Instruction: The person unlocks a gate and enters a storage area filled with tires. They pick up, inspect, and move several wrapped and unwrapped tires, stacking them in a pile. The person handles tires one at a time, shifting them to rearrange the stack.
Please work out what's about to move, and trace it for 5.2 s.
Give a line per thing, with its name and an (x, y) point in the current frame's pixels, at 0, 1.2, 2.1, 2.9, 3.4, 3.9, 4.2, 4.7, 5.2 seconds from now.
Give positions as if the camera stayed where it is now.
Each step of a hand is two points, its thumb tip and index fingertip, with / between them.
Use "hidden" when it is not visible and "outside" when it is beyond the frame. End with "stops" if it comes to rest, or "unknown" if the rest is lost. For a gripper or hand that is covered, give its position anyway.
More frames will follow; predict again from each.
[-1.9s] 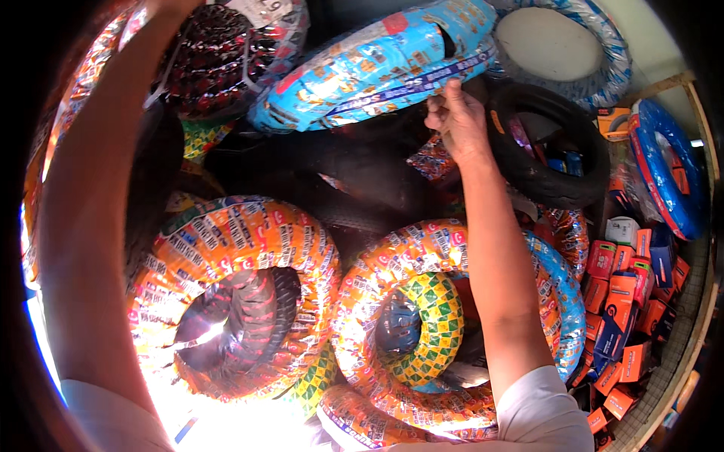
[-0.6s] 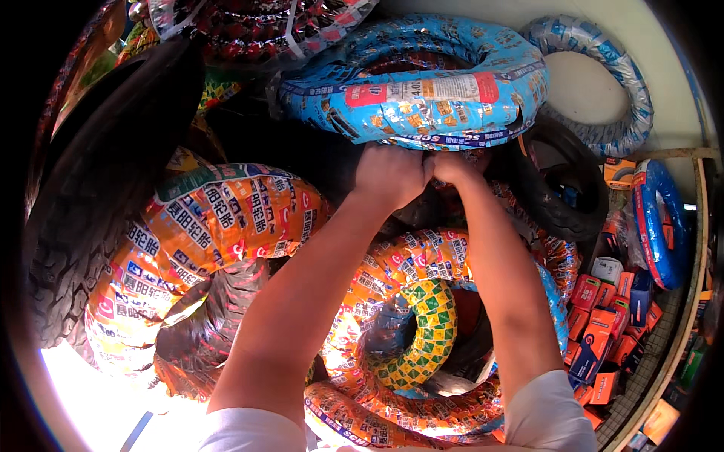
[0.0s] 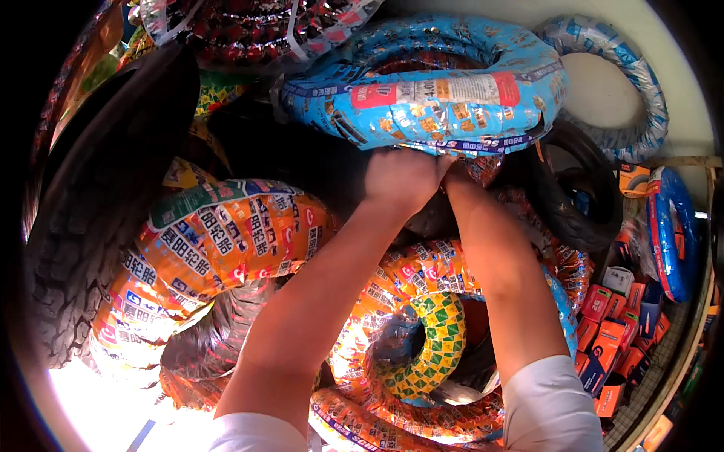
orange wrapped tire: (477, 169) (453, 165) (457, 159) (468, 156) (474, 159) (442, 136) (443, 142) (452, 148) (499, 140)
left hand: (451, 159)/(420, 175) (443, 152)/(435, 151) (445, 149)/(432, 151) (437, 167)/(420, 168) (439, 150)/(421, 156) (435, 178)/(424, 176) (429, 181)/(422, 179) (422, 191)/(420, 177) (500, 178)/(543, 109)
right hand: (411, 136)/(423, 103) (449, 189)/(441, 166) (459, 172)/(459, 138) (464, 163)/(509, 120) (475, 143)/(468, 140) (520, 106)/(502, 111) (523, 111)/(506, 117) (515, 110)/(498, 117) (545, 136)/(514, 110)

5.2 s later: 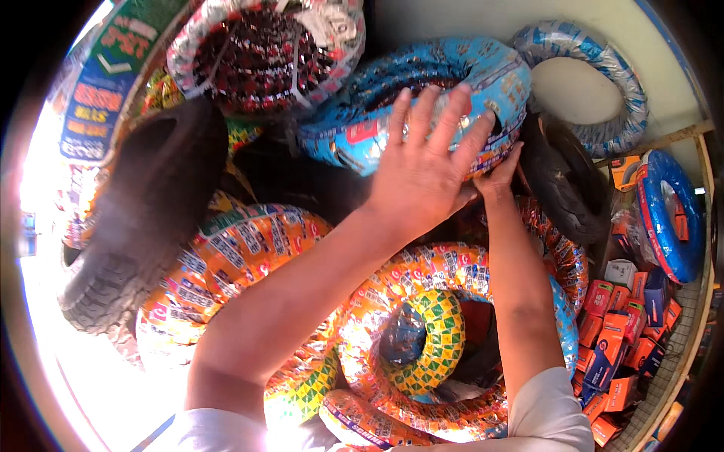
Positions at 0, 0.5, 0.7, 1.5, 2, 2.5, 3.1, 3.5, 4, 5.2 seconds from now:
wide blue wrapped tire with red label: (413, 99) (388, 40) (387, 53) (396, 52) (398, 55) (389, 91) (394, 98) (394, 98) (387, 107) (417, 114)
orange wrapped tire: (481, 153) (438, 115) (437, 121) (610, 249) (513, 384) (498, 329) (481, 319) (453, 379) (459, 360) (459, 360)
left hand: (463, 186)/(484, 121) (393, 77)/(385, 4) (421, 87)/(423, 21) (410, 71)/(427, 25) (415, 77)/(431, 32) (442, 106)/(446, 76) (413, 198)/(414, 187) (415, 202)/(411, 185) (427, 216)/(418, 199) (423, 206)/(410, 182)
right hand: (524, 142)/(494, 123) (509, 119)/(469, 110) (506, 115)/(469, 107) unknown

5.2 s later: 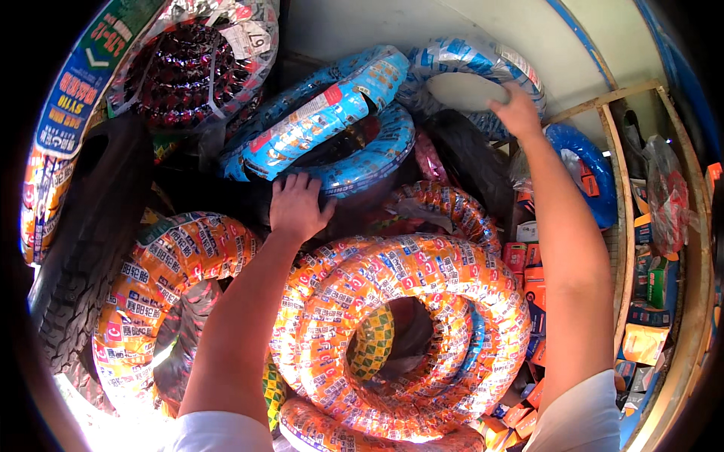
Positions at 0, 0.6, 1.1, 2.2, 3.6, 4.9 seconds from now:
wide blue wrapped tire with red label: (317, 113) (317, 113) (327, 112) (311, 113) (312, 139) (316, 133)
thin blue wrapped tire: (345, 153) (357, 162) (342, 155) (314, 131) stops
left hand: (330, 202)/(315, 182) (357, 152)/(340, 132) (335, 84)/(331, 121) (335, 217)/(327, 205) (346, 216)/(333, 208) (351, 209)/(334, 199)
right hand: (483, 104)/(498, 86) (385, 179)/(396, 174) (379, 164)/(386, 160) (325, 114)/(341, 92) (371, 166)/(385, 164) (487, 96)/(517, 74)

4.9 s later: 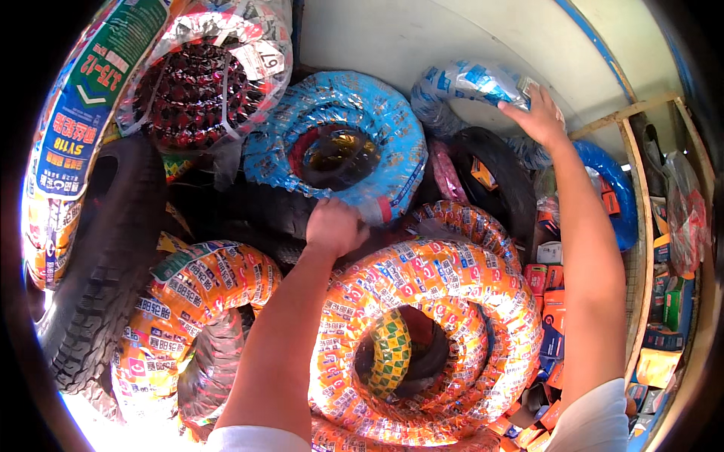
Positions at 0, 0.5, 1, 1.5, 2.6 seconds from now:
orange wrapped tire: (424, 341) (413, 342) (395, 346) (399, 349) (401, 345)
orange tire with green and blue label: (79, 130) (79, 130) (64, 150) (79, 126) hidden
left hand: (365, 230)/(348, 219) (366, 224)/(357, 206) unknown
right hand: (501, 112)/(531, 86) (452, 277)/(476, 240) (446, 267)/(470, 234) (448, 266)/(469, 234) (440, 257)/(460, 234)

